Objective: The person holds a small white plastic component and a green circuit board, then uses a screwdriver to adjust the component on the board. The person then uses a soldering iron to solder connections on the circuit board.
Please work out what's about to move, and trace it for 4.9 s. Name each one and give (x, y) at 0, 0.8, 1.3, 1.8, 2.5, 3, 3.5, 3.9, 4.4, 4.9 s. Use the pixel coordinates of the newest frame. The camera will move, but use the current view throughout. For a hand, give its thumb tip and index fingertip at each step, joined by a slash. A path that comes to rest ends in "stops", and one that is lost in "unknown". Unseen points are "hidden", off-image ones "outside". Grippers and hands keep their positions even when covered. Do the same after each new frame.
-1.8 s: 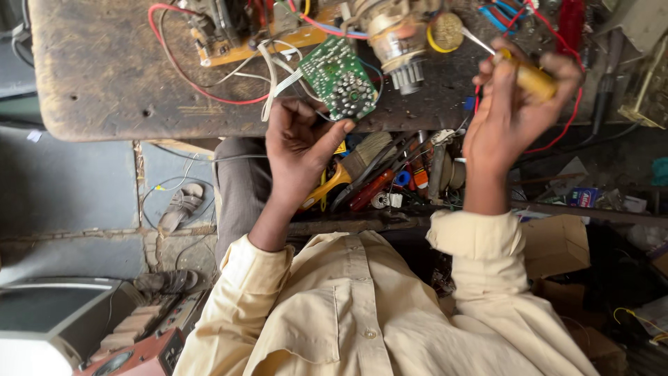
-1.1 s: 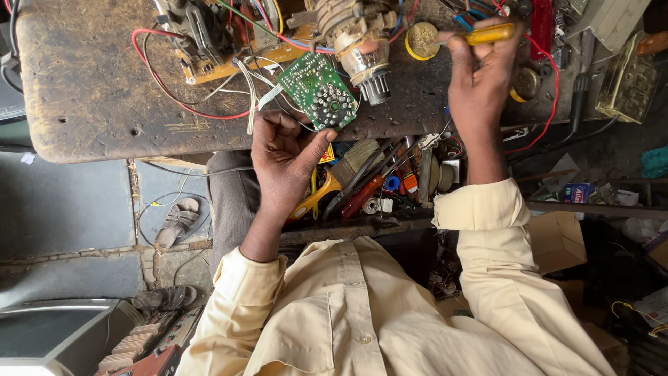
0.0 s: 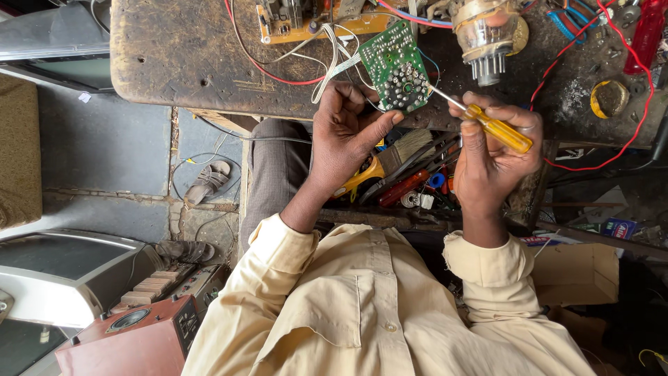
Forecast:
yellow-handled screwdriver: (481, 118) (463, 134) (449, 144) (457, 140) (452, 147) (458, 137) (456, 141) (445, 140) (441, 134) (446, 129)
left hand: (392, 119)/(363, 106) (391, 118)/(363, 104) (390, 119)/(363, 105) (391, 120)/(362, 105) (391, 120)/(363, 105) (390, 118)/(362, 104) (390, 117)/(363, 104) (394, 119)/(373, 104) (396, 120)/(373, 114) (395, 120)/(376, 111)
right hand: (467, 120)/(495, 110) (448, 133)/(469, 130) (440, 134)/(445, 141) (441, 130)/(454, 138) (436, 140)/(448, 146) (451, 138)/(470, 132) (449, 145)/(469, 136) (435, 147)/(455, 141) (433, 142)/(451, 136) (440, 137)/(456, 125)

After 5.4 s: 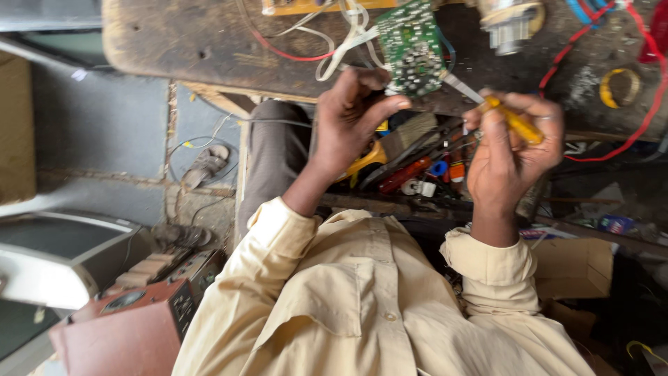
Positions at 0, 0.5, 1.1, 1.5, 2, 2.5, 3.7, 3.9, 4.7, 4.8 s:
green circuit board: (411, 49) (393, 46) (387, 40) (387, 44) (391, 48) (392, 48) (411, 54) (412, 53) (420, 55) (421, 55)
yellow-handled screwdriver: (495, 104) (584, 19) stops
soldering iron: hidden hidden outside outside (543, 102) (536, 99) (526, 115) (517, 113) (499, 126) (499, 127)
left hand: (400, 103)/(384, 89) (381, 100)/(362, 90) (375, 92)/(356, 76) (378, 99)/(362, 80) (381, 102)/(370, 83) (383, 104)/(373, 83) (395, 107)/(387, 85) (393, 107)/(387, 85) (397, 112)/(390, 83) (397, 113)/(390, 84)
right hand: (496, 110)/(513, 101) (637, 85)/outside outside outside (569, 121)/(584, 112) (560, 119)/(578, 107) (580, 127)/(575, 133) (564, 122)/(556, 128) (547, 133)/(541, 136) (547, 131)/(541, 136)

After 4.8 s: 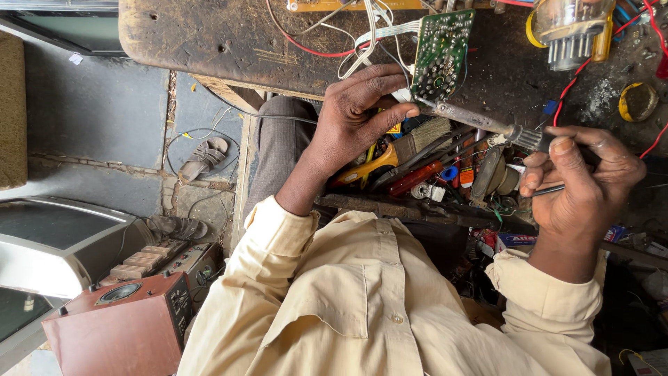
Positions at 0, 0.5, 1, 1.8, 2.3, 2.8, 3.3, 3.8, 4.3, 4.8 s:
green circuit board: (441, 56) (444, 57) (444, 59) (445, 62) (444, 63) (441, 62) (434, 60) (420, 54) stops
soldering iron: (514, 134) (516, 135) (516, 136) (516, 143) (513, 146) (542, 138) (597, 128) (545, 125) (542, 123) (544, 112)
left hand: (412, 114)/(408, 84) (411, 114)/(410, 87) (412, 116)/(410, 87) (415, 120)/(410, 87) (413, 120)/(408, 90) (410, 113)/(407, 87) (399, 111)/(386, 61) (395, 109)/(386, 75) stops
right hand: (560, 140)/(552, 144) (562, 140)/(551, 144) (559, 142)/(555, 143) (539, 166)/(560, 156) (530, 174)/(558, 161) (579, 171)/(602, 168) (623, 165)/(641, 154) (565, 149)/(587, 141) (560, 144)/(581, 137) (565, 134)/(581, 126)

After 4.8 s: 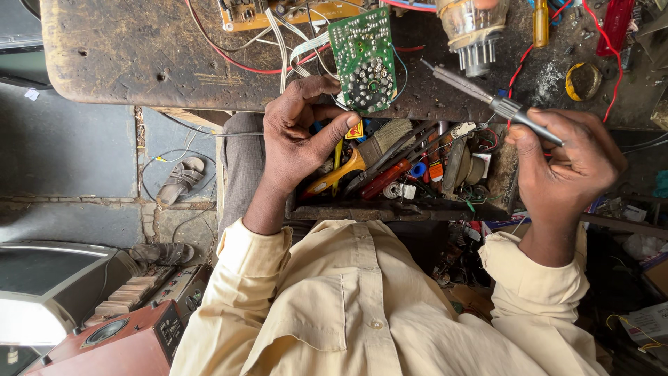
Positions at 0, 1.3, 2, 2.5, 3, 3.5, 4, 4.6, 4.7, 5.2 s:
green circuit board: (364, 61) (386, 72) (386, 74) (391, 77) (393, 78) (391, 82) (393, 81) (385, 75) (384, 74) (379, 75)
soldering iron: (497, 103) (478, 127) (478, 136) (489, 131) (475, 145) (477, 141) (490, 129) (467, 133) (463, 135) (505, 136)
left hand: (353, 118)/(338, 88) (368, 125)/(356, 94) (369, 126)/(352, 97) (370, 127)/(357, 96) (371, 127)/(363, 91) (371, 125)/(346, 81) (368, 126)/(356, 96) (367, 126)/(352, 94) (365, 124)/(351, 92) (359, 121)/(345, 88)
right hand: (519, 123)/(533, 113) (524, 139)/(515, 141) (518, 149)/(515, 151) (527, 151)/(546, 137) (501, 181)/(515, 162) (504, 174)/(518, 160) (531, 148)/(552, 135) (504, 147)/(499, 142) (500, 152)/(494, 147) (543, 159)/(532, 155)

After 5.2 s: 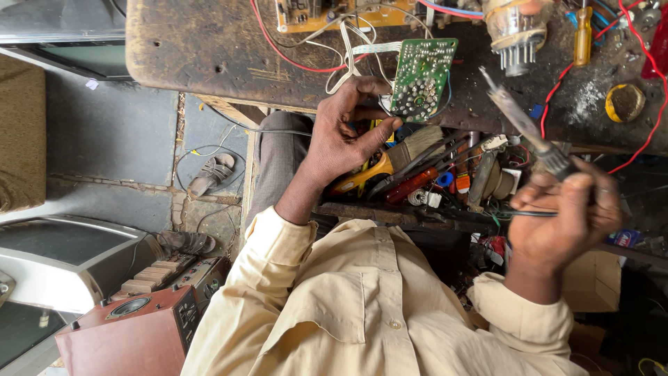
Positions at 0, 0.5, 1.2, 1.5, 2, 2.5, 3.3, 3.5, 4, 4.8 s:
green circuit board: (422, 79) (419, 79) (393, 85) (394, 85) (394, 85) (393, 82) (405, 81) (408, 82) stops
soldering iron: (543, 149) (579, 149) (513, 136) (504, 132) (492, 132) (537, 125) (553, 141) (528, 153) (489, 147) (487, 150)
left hand: (396, 123)/(387, 90) (390, 121)/(379, 91) (376, 129)/(359, 100) (377, 130)/(360, 102) (378, 129)/(360, 101) (377, 128)/(359, 99) (385, 128)/(370, 103) (389, 130)/(374, 103) (392, 132)/(377, 104) (395, 132)/(377, 106)
right hand: (581, 175)/(569, 171) (614, 179)/(613, 173) (536, 154)/(552, 146) (522, 150)/(542, 146) (507, 151)/(528, 145) (557, 156)/(575, 146) (585, 167)/(597, 161) (570, 171)/(566, 166) (532, 162)/(525, 162) (522, 165)/(515, 164)

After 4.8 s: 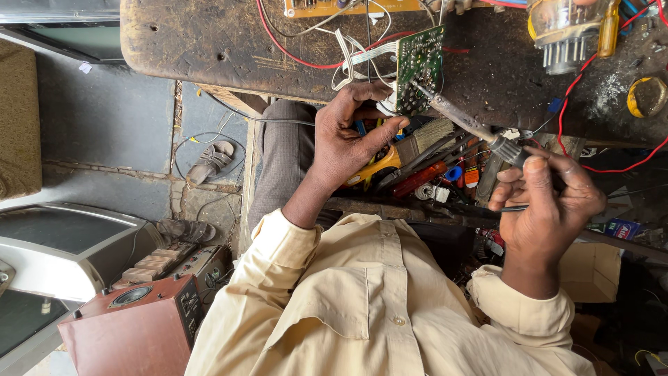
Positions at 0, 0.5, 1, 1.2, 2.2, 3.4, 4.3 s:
green circuit board: (420, 70) (415, 70) (416, 70) (414, 71) (383, 78) (395, 67) (414, 83)
soldering iron: (497, 143) (491, 148) (487, 147) (486, 147) (634, 145) outside (643, 212)
left hand: (402, 123)/(384, 95) (401, 123)/(384, 97) (399, 122)/(383, 92) (397, 122)/(380, 93) (373, 118)/(356, 89) (382, 108)/(365, 77) (440, 182)/(444, 180)
right hand: (533, 158)/(525, 158) (531, 167)/(522, 170) (526, 168)/(517, 166) (528, 167)/(519, 164) (659, 183)/outside outside (646, 255)/(639, 245)

